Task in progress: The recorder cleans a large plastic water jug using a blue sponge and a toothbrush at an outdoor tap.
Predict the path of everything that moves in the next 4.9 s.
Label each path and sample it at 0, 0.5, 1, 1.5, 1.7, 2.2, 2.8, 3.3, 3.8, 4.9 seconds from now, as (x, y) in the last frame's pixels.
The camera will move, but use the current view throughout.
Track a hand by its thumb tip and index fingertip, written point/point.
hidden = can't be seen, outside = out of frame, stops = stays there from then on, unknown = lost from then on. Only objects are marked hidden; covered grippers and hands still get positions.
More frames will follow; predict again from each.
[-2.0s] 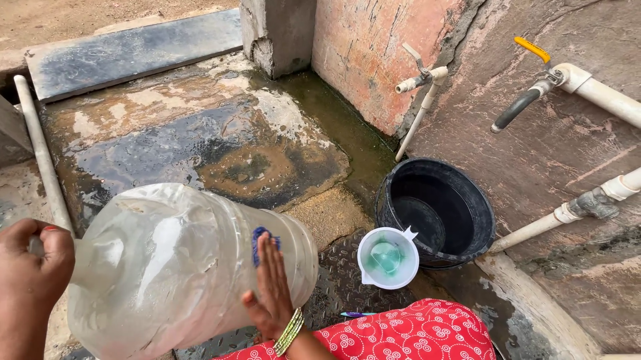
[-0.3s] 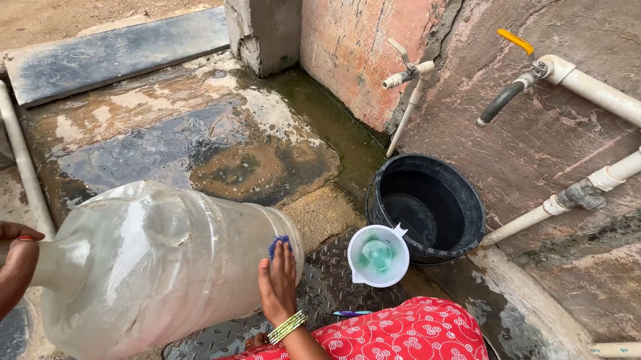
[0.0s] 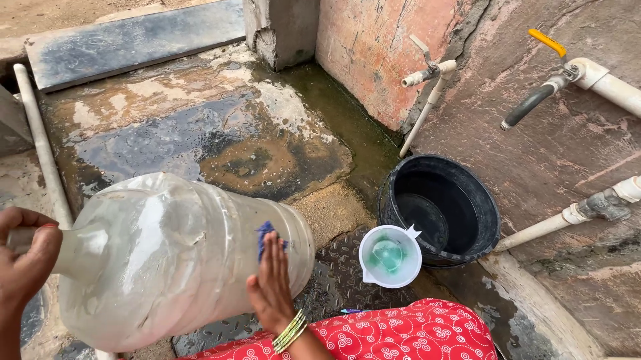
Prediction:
large clear plastic water jug: (183, 260) (189, 256) (181, 256) (167, 262) (170, 264) (181, 261) (184, 257) (177, 255) (183, 253) (192, 261)
blue scrubbing sponge: (268, 241) (215, 224) (213, 221) (195, 256) (185, 236) (149, 262) (150, 284) (212, 283) (259, 256) (321, 253)
left hand: (55, 230)/(51, 229) (73, 226)/(55, 229) (75, 233)/(61, 237) (63, 239)/(53, 237) (69, 240)/(60, 238) (89, 237)/(79, 234) (88, 230)/(80, 230) (70, 232)/(65, 230) (74, 229)/(65, 229) (66, 227)/(54, 231)
right hand: (256, 280)/(272, 237) (220, 278)/(221, 218) (215, 264)/(214, 212) (174, 302)/(201, 236) (162, 302)/(185, 233) (133, 311)/(124, 270) (139, 324)/(140, 266) (196, 333)/(223, 260) (250, 285)/(273, 239) (333, 241)/(319, 245)

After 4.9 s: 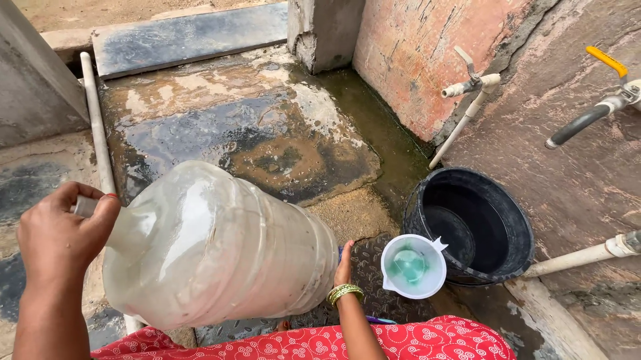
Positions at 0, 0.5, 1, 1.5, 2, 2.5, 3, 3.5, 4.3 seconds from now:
large clear plastic water jug: (218, 248) (204, 244) (217, 244) (220, 249) (215, 256) (217, 246) (217, 247) (240, 247) (221, 247)
blue scrubbing sponge: (340, 254) (322, 230) (265, 234) (255, 214) (239, 191) (206, 195) (211, 281) (202, 254) (254, 244)
left hand: (109, 204)/(98, 207) (88, 209)/(84, 210) (108, 206)/(94, 207) (133, 210)/(107, 210) (134, 215)/(113, 209) (142, 206)/(118, 201) (145, 202)/(129, 201) (165, 203)/(145, 203) (143, 199)/(122, 202)
right hand: (354, 243)/(339, 245) (311, 238)/(326, 222) (261, 276)/(276, 221) (245, 268)/(259, 208) (252, 208)/(239, 175) (183, 244)/(186, 199) (188, 342)/(182, 282) (150, 329)/(168, 261) (233, 318)/(256, 241)

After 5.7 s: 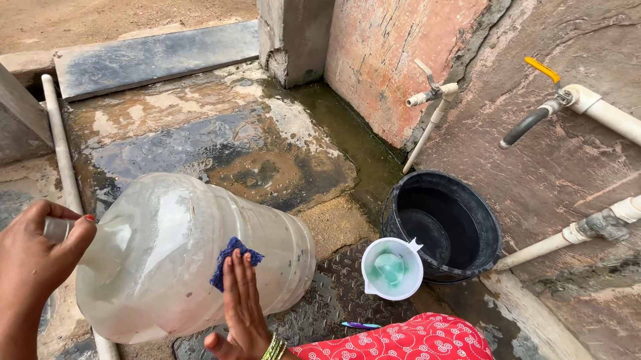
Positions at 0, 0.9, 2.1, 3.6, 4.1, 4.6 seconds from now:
large clear plastic water jug: (190, 258) (190, 264) (196, 268) (194, 264) (203, 267) (193, 261)
blue scrubbing sponge: (234, 263) (301, 230) (320, 255) (313, 290) (319, 264) (300, 242)
left hand: (90, 224)/(72, 228) (84, 229)/(73, 225) (87, 224)/(62, 202) (82, 231)/(73, 234) (92, 239)/(71, 237) (78, 232)/(57, 232)
right hand: (223, 323)/(248, 255) (298, 242)/(304, 227) (303, 258)/(324, 253) (336, 261)/(309, 272) (331, 249)/(322, 249) (286, 250)/(303, 235)

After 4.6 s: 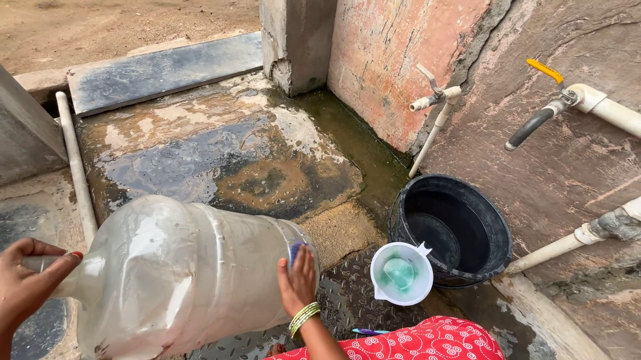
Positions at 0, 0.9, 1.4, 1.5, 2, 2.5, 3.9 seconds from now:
large clear plastic water jug: (193, 278) (205, 280) (203, 281) (204, 279) (205, 284) (203, 283) (207, 273)
blue scrubbing sponge: (297, 254) (269, 250) (211, 223) (219, 249) (166, 249) (204, 267) (167, 293)
left hand: (80, 255)/(59, 256) (124, 253)/(98, 249) (120, 260)/(99, 256) (118, 255)/(97, 255) (131, 255)/(113, 252) (133, 253)/(116, 248) (128, 246)/(110, 243)
right hand: (284, 262)/(301, 247) (283, 263)/(282, 249) (227, 229)/(218, 211) (208, 294)/(222, 242) (130, 321)/(151, 256) (168, 356)/(195, 268) (159, 332)/(137, 305)

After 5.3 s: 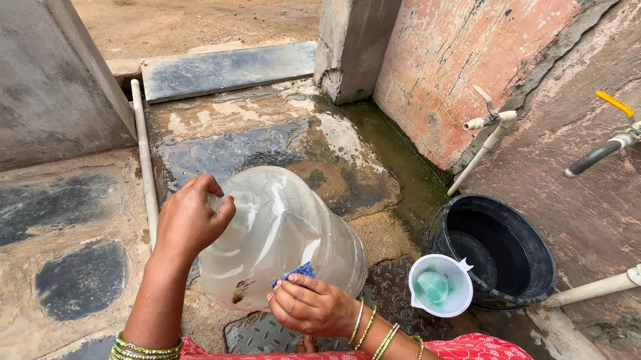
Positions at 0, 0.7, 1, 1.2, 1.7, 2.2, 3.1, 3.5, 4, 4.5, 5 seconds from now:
large clear plastic water jug: (278, 240) (275, 236) (270, 237) (267, 238) (261, 246) (255, 246) (254, 251) (265, 249) (266, 246) (257, 248) (256, 248)
blue scrubbing sponge: (295, 275) (319, 234) (305, 268) (313, 237) (304, 259) (356, 277) (311, 240) (358, 294) (366, 271) (308, 231) (357, 255)
left hand: (228, 200)/(216, 195) (212, 200)/(200, 195) (200, 205)/(187, 199) (200, 207)/(185, 201) (186, 212)/(170, 210) (175, 207)/(160, 209) (167, 206)/(154, 204) (180, 202)/(176, 187) (184, 200)/(168, 193) (180, 204)/(164, 204) (176, 203)/(164, 203)
right hand: (280, 308)/(270, 301) (308, 263)/(327, 220) (285, 322)/(312, 257) (303, 272)/(321, 225) (296, 302)/(318, 247) (380, 260)/(361, 262) (320, 264)/(322, 228) (383, 274)/(359, 278) (376, 258)/(364, 257) (308, 272)/(314, 224) (345, 255)/(359, 246)

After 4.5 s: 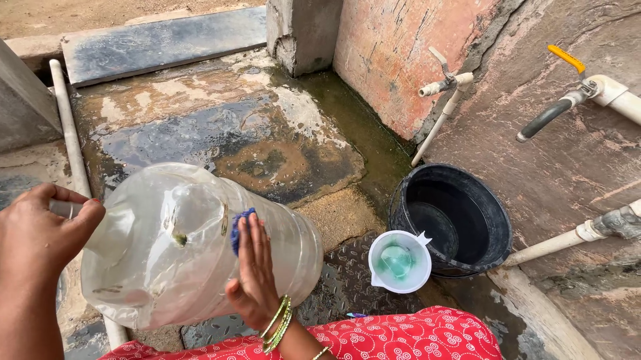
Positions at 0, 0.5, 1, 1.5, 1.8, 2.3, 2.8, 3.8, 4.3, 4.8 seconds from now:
large clear plastic water jug: (198, 248) (200, 248) (195, 248) (197, 251) (200, 246) (198, 246) (201, 243) (226, 225) (230, 228) (201, 240)
blue scrubbing sponge: (242, 230) (316, 243) (211, 204) (142, 258) (203, 303) (230, 248) (225, 290) hidden hidden hidden
left hand: (96, 209)/(76, 210) (93, 208)/(80, 208) (100, 208)/(87, 205) (100, 207)/(91, 206) (104, 208)/(94, 204) (111, 206)/(105, 205) (107, 207)/(99, 204) (139, 199)/(40, 178) (134, 201)/(134, 193) (94, 210)/(102, 204)
right hand: (239, 278)/(254, 220) (302, 245)/(319, 233) (190, 255)/(214, 197) (106, 351)/(113, 274) (206, 352)/(182, 322) (204, 311)/(230, 242) (223, 326)/(210, 297) unknown

